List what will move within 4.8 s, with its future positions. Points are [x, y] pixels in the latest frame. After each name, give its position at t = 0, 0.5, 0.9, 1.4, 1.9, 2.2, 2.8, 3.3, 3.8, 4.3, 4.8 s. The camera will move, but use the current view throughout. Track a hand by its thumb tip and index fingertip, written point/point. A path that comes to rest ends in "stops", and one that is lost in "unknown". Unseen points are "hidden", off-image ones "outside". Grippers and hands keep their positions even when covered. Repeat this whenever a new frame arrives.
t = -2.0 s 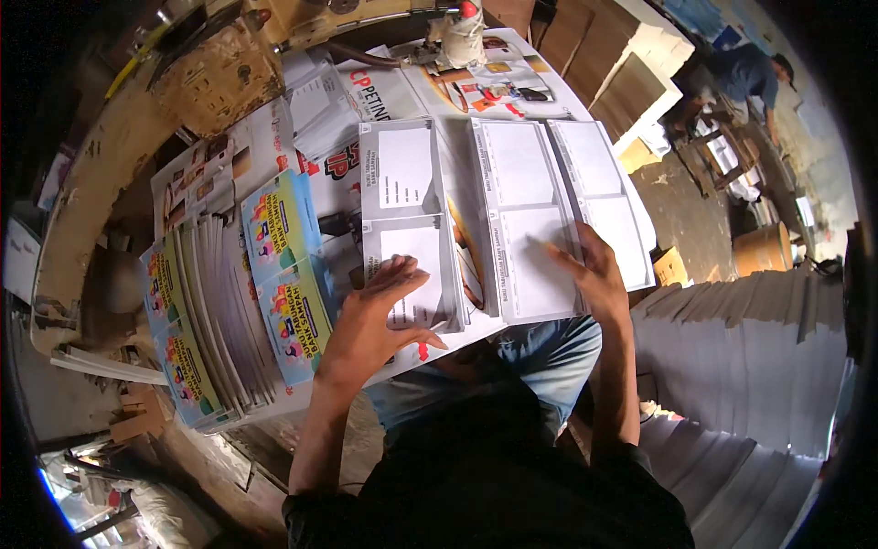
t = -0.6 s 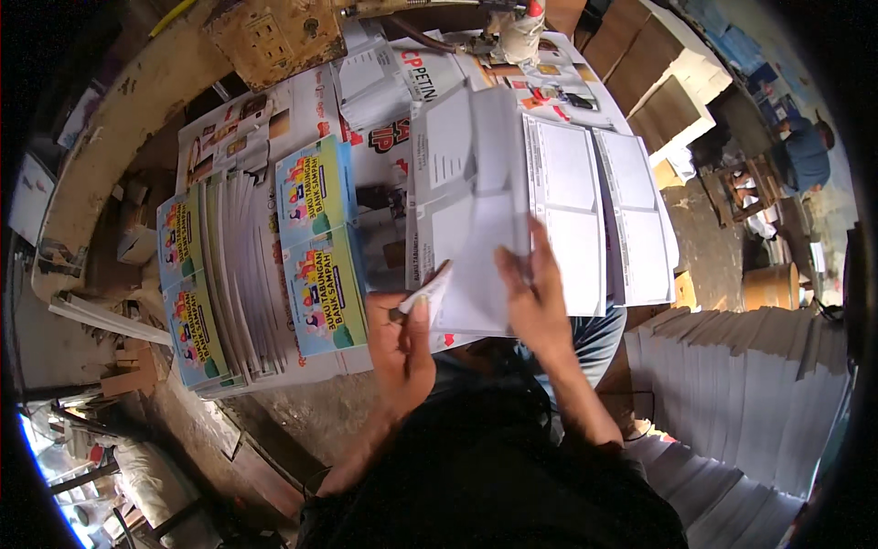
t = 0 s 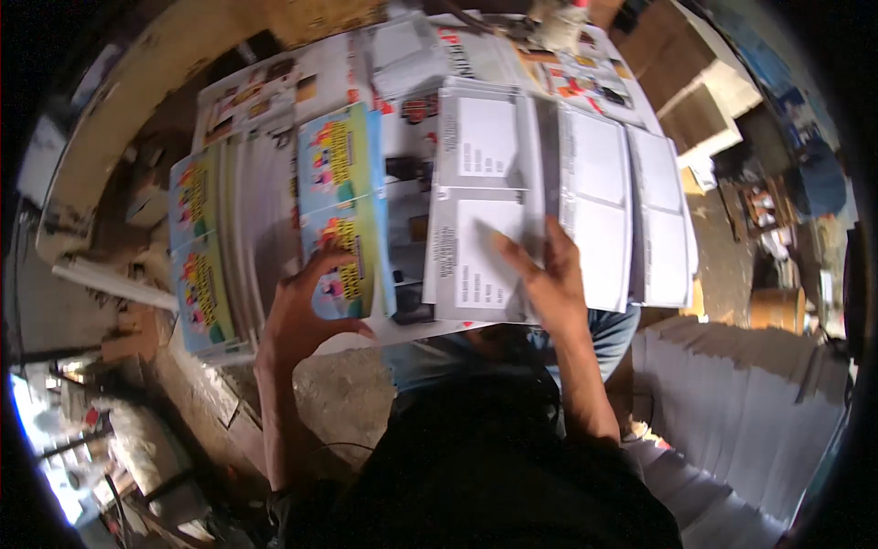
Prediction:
folded grey title sheet: [490, 199] [370, 205] hidden hidden hidden hidden hidden hidden hidden hidden hidden
colourful booklet cover: [338, 209] [315, 192] [316, 219] [214, 250] [229, 242] stops
folded white form sheet: [658, 213] [658, 213] [658, 213] [658, 213] [658, 213] [656, 217] [667, 239] [691, 244] [614, 218] hidden hidden
folded white form sheet: hidden [588, 205] [588, 205] [588, 205] [588, 205] [588, 205] [597, 206] [597, 200] [583, 215] [598, 219] [606, 196]
folded grey title sheet: hidden [475, 187] [475, 187] [475, 187] [475, 187] [475, 187] [475, 187] [475, 187] [476, 182] [474, 177] [458, 177]
left hand: [368, 327]/[349, 262] [305, 299]/[305, 298] [281, 267]/[272, 258] [185, 263]/[180, 252] [382, 221]/[369, 188] [580, 321]/[579, 264] [607, 324]/[611, 287] [602, 283]/[584, 285] [547, 314]/[557, 249] [462, 270]/[446, 275] [398, 261]/[402, 264]
right hand: [507, 238]/[522, 219] [392, 239]/[408, 192] [348, 273]/[351, 223] [423, 322]/[414, 303] [677, 263]/[693, 257] [682, 271]/[694, 269] [677, 280]/[681, 270] [696, 287]/[706, 270] [638, 249]/[631, 247] [618, 254]/[628, 233] [632, 238]/[648, 209]

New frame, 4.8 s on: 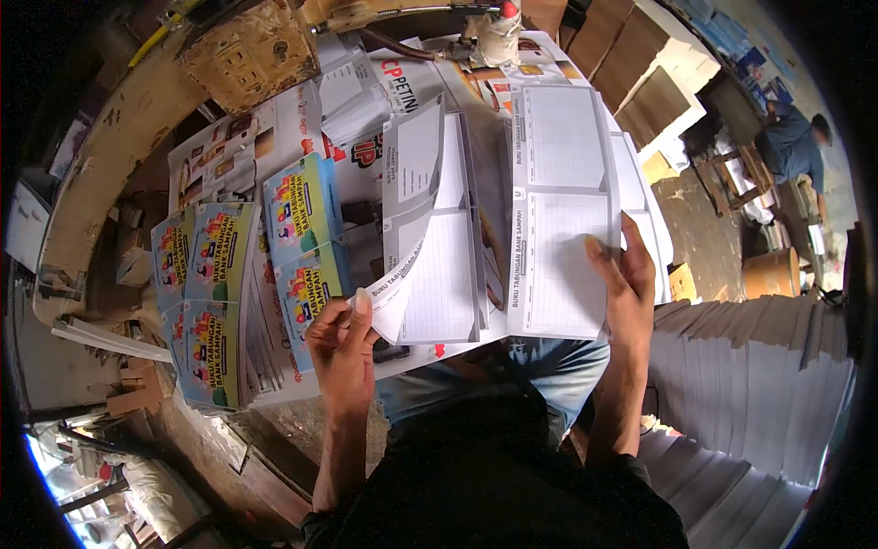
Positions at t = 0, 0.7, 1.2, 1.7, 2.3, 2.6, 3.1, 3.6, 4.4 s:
folded grey title sheet: [412, 213] [428, 229] [445, 217] hidden hidden hidden hidden hidden hidden
colourful booklet cover: [305, 258] [305, 258] [301, 236] [308, 258] [230, 285] [175, 283] hidden hidden hidden
folded white form sheet: hidden [546, 215] [546, 215] [546, 215] [546, 215] [546, 215] [542, 217] [569, 236] [530, 222]
left hand: [359, 306]/[364, 307] [367, 357]/[328, 285] [300, 345]/[296, 360] [298, 340]/[292, 329] [215, 316]/[180, 315] [187, 315]/[179, 321] [170, 305]/[127, 310] [558, 277]/[505, 212] [424, 287]/[445, 264]
right hand: [590, 245]/[606, 211] [474, 251]/[481, 233] [471, 257]/[480, 218] [331, 306]/[333, 261] [329, 398]/[320, 370] [441, 341]/[444, 312] [578, 277]/[603, 254] [600, 294]/[605, 266] [638, 283]/[636, 279]

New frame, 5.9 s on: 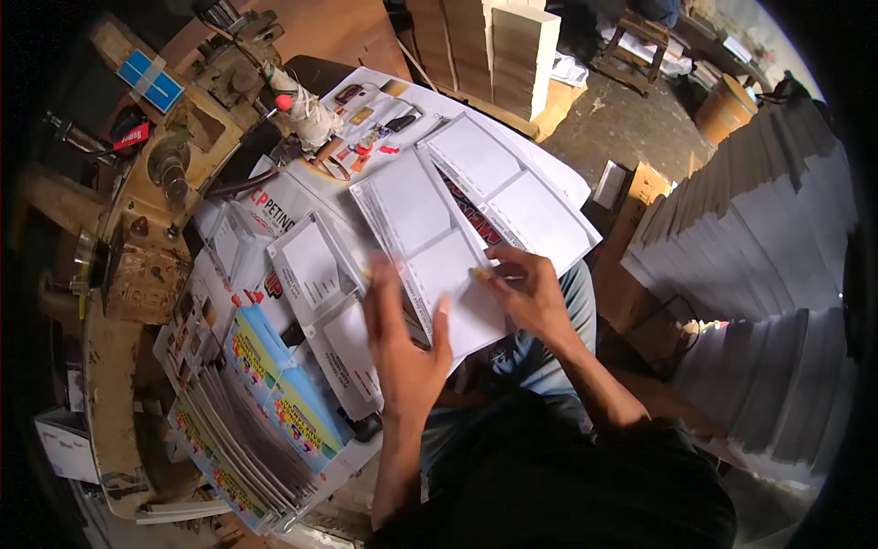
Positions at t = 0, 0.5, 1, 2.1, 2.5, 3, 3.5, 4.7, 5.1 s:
folded white form sheet: [510, 185] [511, 193] [542, 173] hidden hidden hidden hidden hidden hidden
folded grey title sheet: [325, 313] [325, 313] [325, 313] [313, 318] [353, 304] [336, 314] hidden hidden hidden
colourful booklet cover: [281, 388] [281, 388] [281, 388] [281, 388] [281, 388] [273, 393] [282, 393] [198, 432] hidden
folded white form sheet: hidden hidden hidden [503, 186] [503, 186] [503, 186] [503, 186] [508, 189] [532, 179]
left hand: [449, 308]/[403, 263] [503, 341]/[479, 300] [470, 322]/[457, 335] [338, 406]/[334, 404] [345, 432]/[297, 403] [296, 460]/[297, 457] [316, 461]/[297, 448] [219, 442]/[197, 443] [522, 308]/[495, 281]
right hand: [489, 278]/[488, 258] [561, 202]/[572, 186] [587, 198]/[589, 172] [459, 272]/[469, 233] [382, 311]/[400, 281] [358, 341]/[354, 295] [304, 420]/[286, 383] [559, 197]/[566, 179] [577, 200]/[581, 183]

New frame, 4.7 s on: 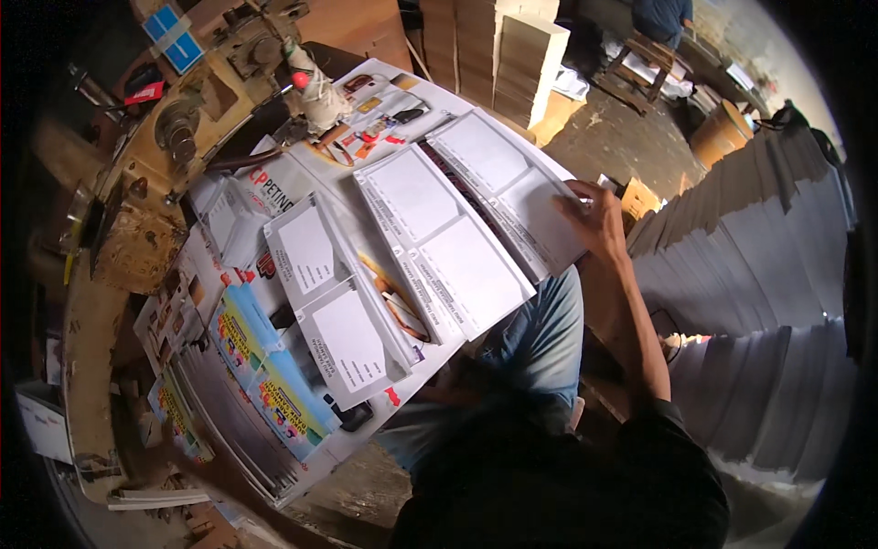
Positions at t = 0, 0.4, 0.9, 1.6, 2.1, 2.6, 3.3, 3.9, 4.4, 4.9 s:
folded white form sheet: [510, 189] [535, 181] [548, 182] hidden hidden hidden hidden hidden hidden hidden
folded white form sheet: [442, 236] [434, 240] [417, 229] [456, 239] [462, 236] [464, 234] [466, 217] hidden hidden hidden
folded grey title sheet: [329, 299] [329, 299] [329, 299] [327, 295] [328, 296] [324, 302] [332, 291] [363, 295] [304, 323] [268, 334]
colourful booklet cover: [268, 371] [268, 371] [268, 371] [268, 371] [268, 371] [268, 371] [268, 371] [268, 371] [261, 372] [245, 383]
left hand: [200, 422]/[176, 423] [518, 304]/[495, 275] [477, 303]/[467, 305] [400, 382]/[370, 344] [400, 387]/[371, 365] [381, 373]/[369, 366] [320, 382]/[331, 384] [336, 441]/[278, 399] [295, 451]/[295, 446] [284, 462]/[277, 451]
right hand: [559, 201]/[568, 185] [577, 205]/[582, 190] [589, 206]/[592, 183] [499, 239]/[515, 236] [486, 254]/[495, 236] [486, 255]/[501, 231] [487, 250]/[495, 209] [397, 306]/[413, 278] [332, 343]/[324, 294] [284, 362]/[265, 309]

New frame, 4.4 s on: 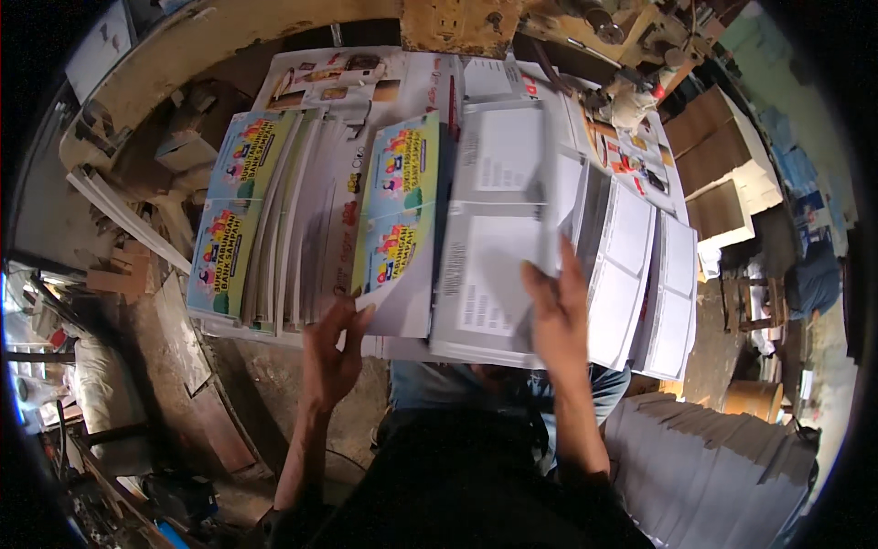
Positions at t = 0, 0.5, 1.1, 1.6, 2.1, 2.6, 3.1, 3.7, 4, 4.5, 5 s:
folded grey title sheet: [497, 226] [481, 203] hidden hidden hidden hidden hidden hidden hidden hidden hidden
colourful booklet cover: [398, 213] [376, 206] [401, 218] [304, 191] [246, 201] [249, 206] [258, 197] [262, 210] [279, 221] [245, 205] [276, 216]
bunch of blue cover sheets: hidden hidden hidden [394, 211] [398, 217] [381, 112] [380, 99] stops
left hand: [364, 312]/[363, 306] [347, 313]/[348, 295] [366, 326]/[378, 308] [251, 236]/[230, 216] [218, 226]/[215, 219] [240, 236]/[236, 230] [240, 223]/[234, 246] [252, 223]/[249, 226] [277, 239]/[263, 249] [235, 218]/[228, 224] [265, 230]/[222, 227]
right hand: [528, 271]/[555, 232] [520, 251]/[544, 196] [440, 272]/[458, 227] [373, 317]/[395, 233] [417, 332]/[405, 283] [394, 190]/[381, 142] [285, 254]/[330, 206] [379, 292]/[402, 237] [316, 263]/[342, 223] [240, 309]/[287, 232] [282, 257]/[295, 248]

